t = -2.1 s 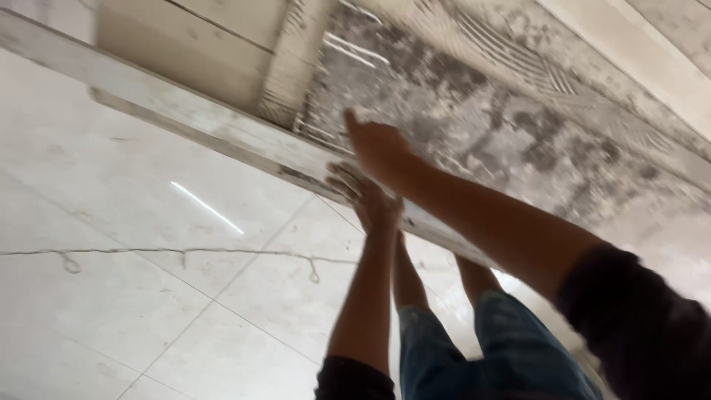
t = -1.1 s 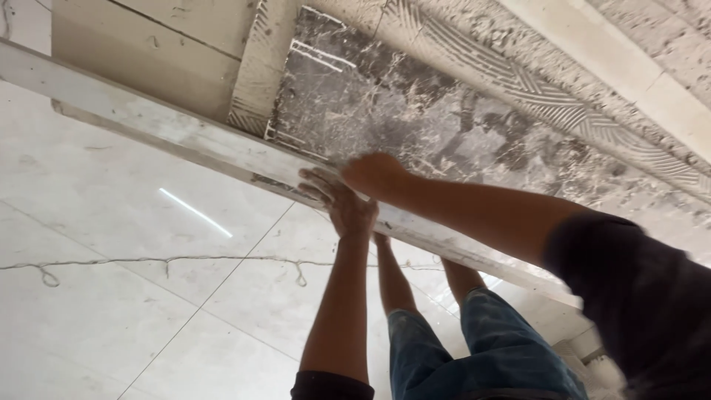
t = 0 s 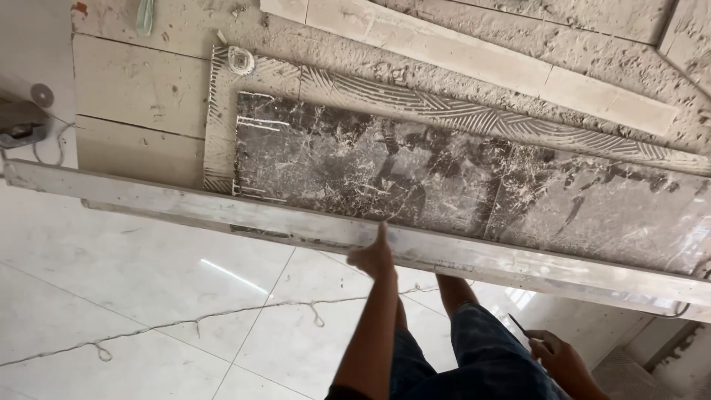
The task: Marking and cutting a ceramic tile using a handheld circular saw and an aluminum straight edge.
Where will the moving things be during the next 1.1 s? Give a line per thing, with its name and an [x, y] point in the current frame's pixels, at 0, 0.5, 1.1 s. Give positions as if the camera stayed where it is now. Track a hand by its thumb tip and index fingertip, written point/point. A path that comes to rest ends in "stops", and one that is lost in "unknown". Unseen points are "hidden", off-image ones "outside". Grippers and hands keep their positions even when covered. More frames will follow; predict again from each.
long aluminum straight edge: [361, 236] [378, 247] [383, 316]
thin dark marking pencil: [524, 331] [543, 345] [559, 338]
left hand: [380, 221]/[350, 248] [386, 237]/[368, 257] [371, 304]/[364, 297]
right hand: [531, 339]/[526, 337] [551, 356]/[544, 351] [567, 358]/[567, 349]

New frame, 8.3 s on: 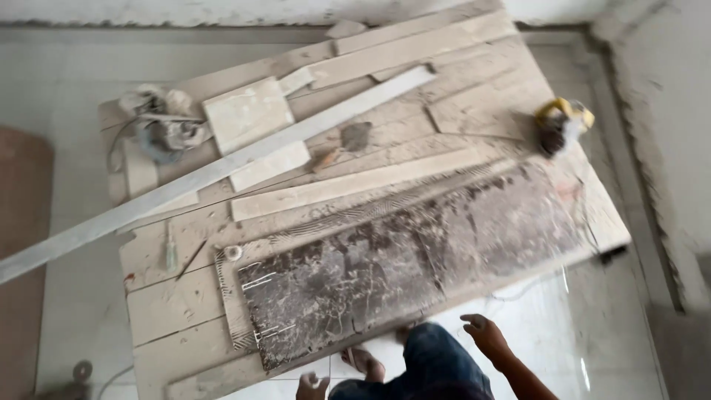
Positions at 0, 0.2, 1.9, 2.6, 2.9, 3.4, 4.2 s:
yellow handheld circular saw: [560, 126] [560, 126] hidden hidden hidden [516, 336] [440, 204]
right hand: [463, 325]/[460, 316] [437, 273]/[435, 271] unknown

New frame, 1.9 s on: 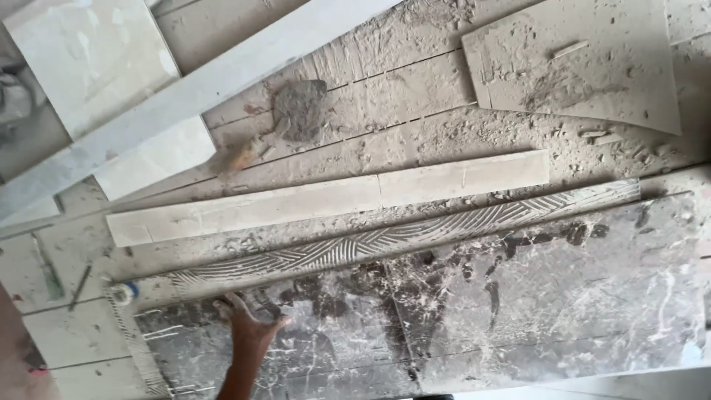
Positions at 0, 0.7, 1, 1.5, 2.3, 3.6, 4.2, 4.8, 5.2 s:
yellow handheld circular saw: hidden hidden hidden outside [409, 397] [397, 338] [397, 328] [398, 319] [399, 318]
left hand: [294, 319]/[224, 295] [296, 325]/[227, 299] [295, 324]/[224, 299] [296, 346]/[236, 308] [297, 357]/[238, 320] [300, 356]/[241, 317] [302, 351]/[241, 318] [300, 355]/[240, 316] [301, 349]/[243, 313]

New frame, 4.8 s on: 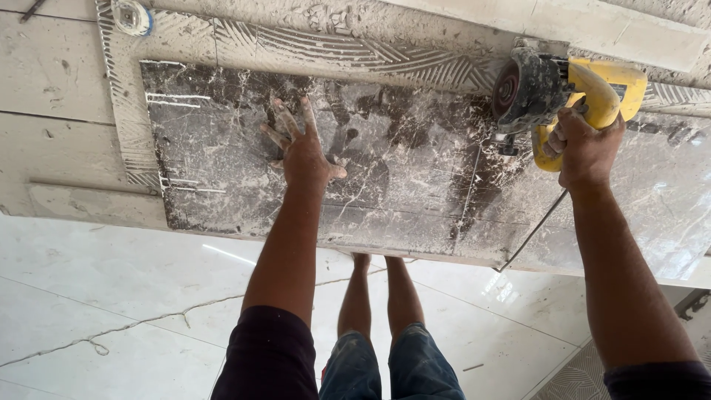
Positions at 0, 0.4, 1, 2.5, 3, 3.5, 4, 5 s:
yellow handheld circular saw: [567, 102] [565, 104] [563, 108] [559, 120] [554, 123] [555, 128] [553, 131] [546, 142]
right hand: [563, 112]/[574, 110] [563, 113]/[573, 109] [561, 116]/[572, 112] [558, 128]/[566, 125] [556, 134]/[564, 128] [556, 138]/[564, 140] [554, 144]/[562, 143] [551, 155]/[559, 157]

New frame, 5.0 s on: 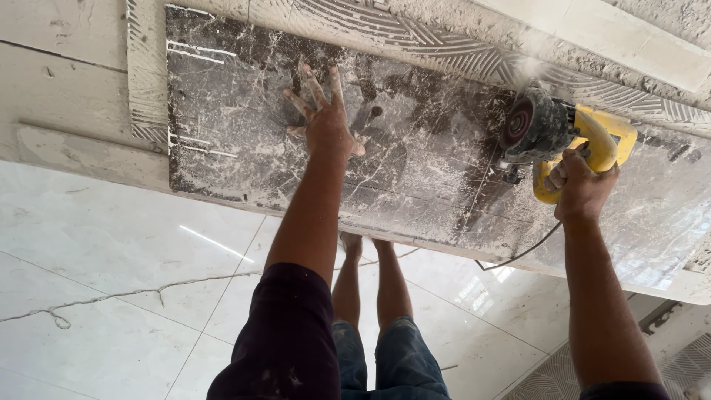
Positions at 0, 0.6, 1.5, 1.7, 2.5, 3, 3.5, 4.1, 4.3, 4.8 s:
yellow handheld circular saw: [564, 139] [562, 143] [557, 149] [556, 150] [550, 154] [551, 156] [550, 162] [548, 170] [549, 171] [547, 176]
left hand: [356, 144]/[329, 64] [355, 144]/[329, 65] [348, 135]/[328, 62] [346, 135]/[327, 61] [343, 131]/[326, 63] [359, 139]/[328, 58] [358, 141]/[328, 59] [354, 138]/[328, 61] [358, 140]/[328, 61] [361, 140]/[328, 58]
right hand: [568, 152]/[575, 154] [567, 156]/[574, 161] [563, 162]/[570, 165] [562, 163]/[569, 167] [558, 168]/[563, 171] [558, 172]/[563, 176] [555, 177]/[562, 180] [552, 184]/[560, 187] stops

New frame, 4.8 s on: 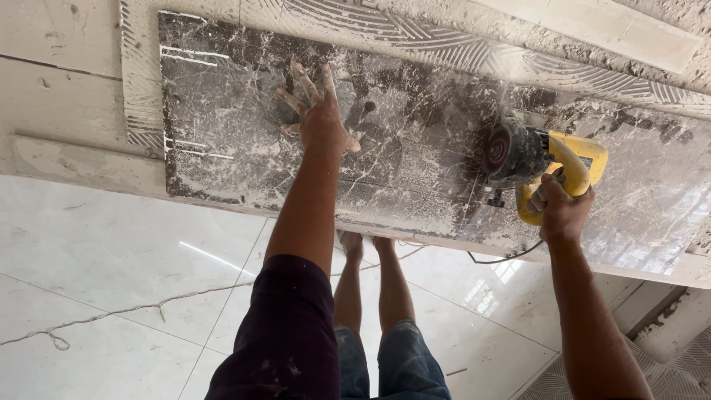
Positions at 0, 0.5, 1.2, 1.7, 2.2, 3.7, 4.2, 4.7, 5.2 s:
yellow handheld circular saw: [542, 166] [540, 168] [539, 173] [540, 178] [539, 177] [536, 187] [534, 191] [532, 197] [529, 200]
right hand: [545, 177]/[552, 178] [543, 181]/[551, 182] [542, 188]/[549, 188] [542, 196]/[549, 199] [540, 195]/[547, 196] [535, 204]/[542, 205] [534, 208]/[540, 208] [531, 214]/[538, 214] [530, 218]/[536, 219]

